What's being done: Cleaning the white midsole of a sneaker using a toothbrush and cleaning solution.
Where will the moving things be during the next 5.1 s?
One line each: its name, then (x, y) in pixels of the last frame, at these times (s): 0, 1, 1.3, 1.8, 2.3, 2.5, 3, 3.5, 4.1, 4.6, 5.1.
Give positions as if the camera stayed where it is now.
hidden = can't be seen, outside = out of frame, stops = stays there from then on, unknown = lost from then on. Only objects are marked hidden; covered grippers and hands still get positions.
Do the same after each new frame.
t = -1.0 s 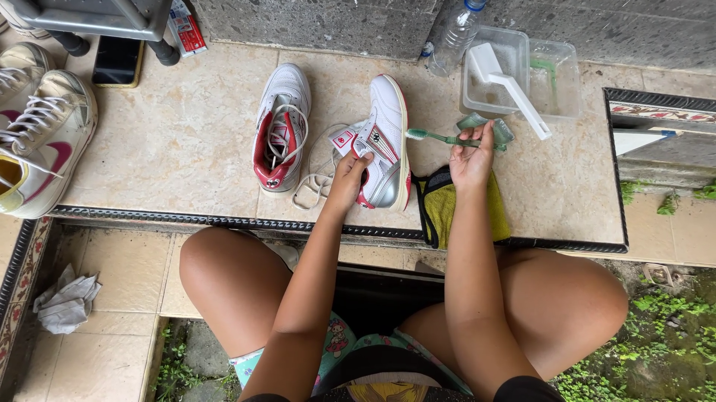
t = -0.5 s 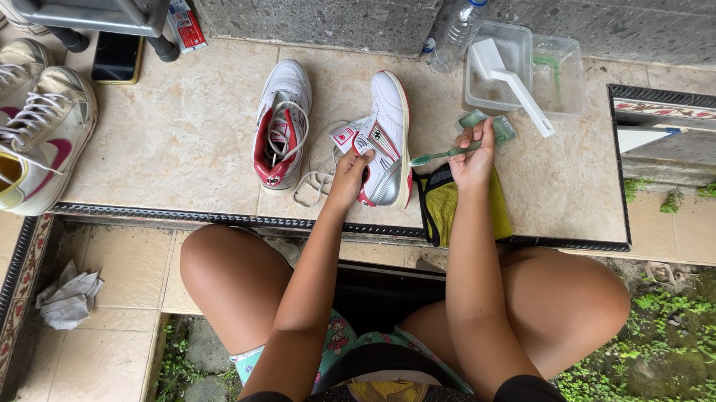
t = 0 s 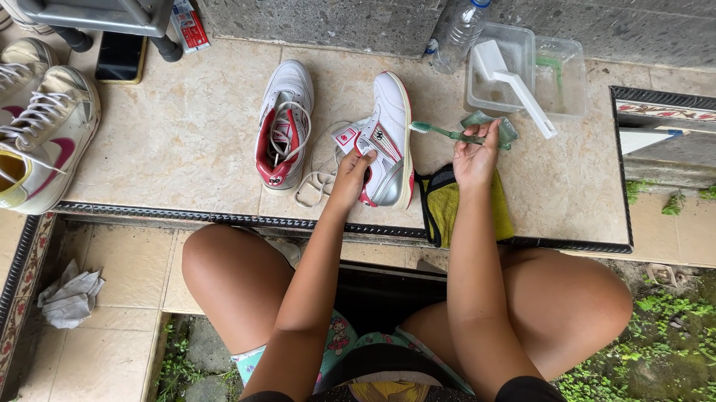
green toothbrush: (455, 135) (453, 138) (452, 151) (456, 133) (456, 141) (465, 131) (454, 149) (456, 136) (451, 150) (454, 134) (450, 149)

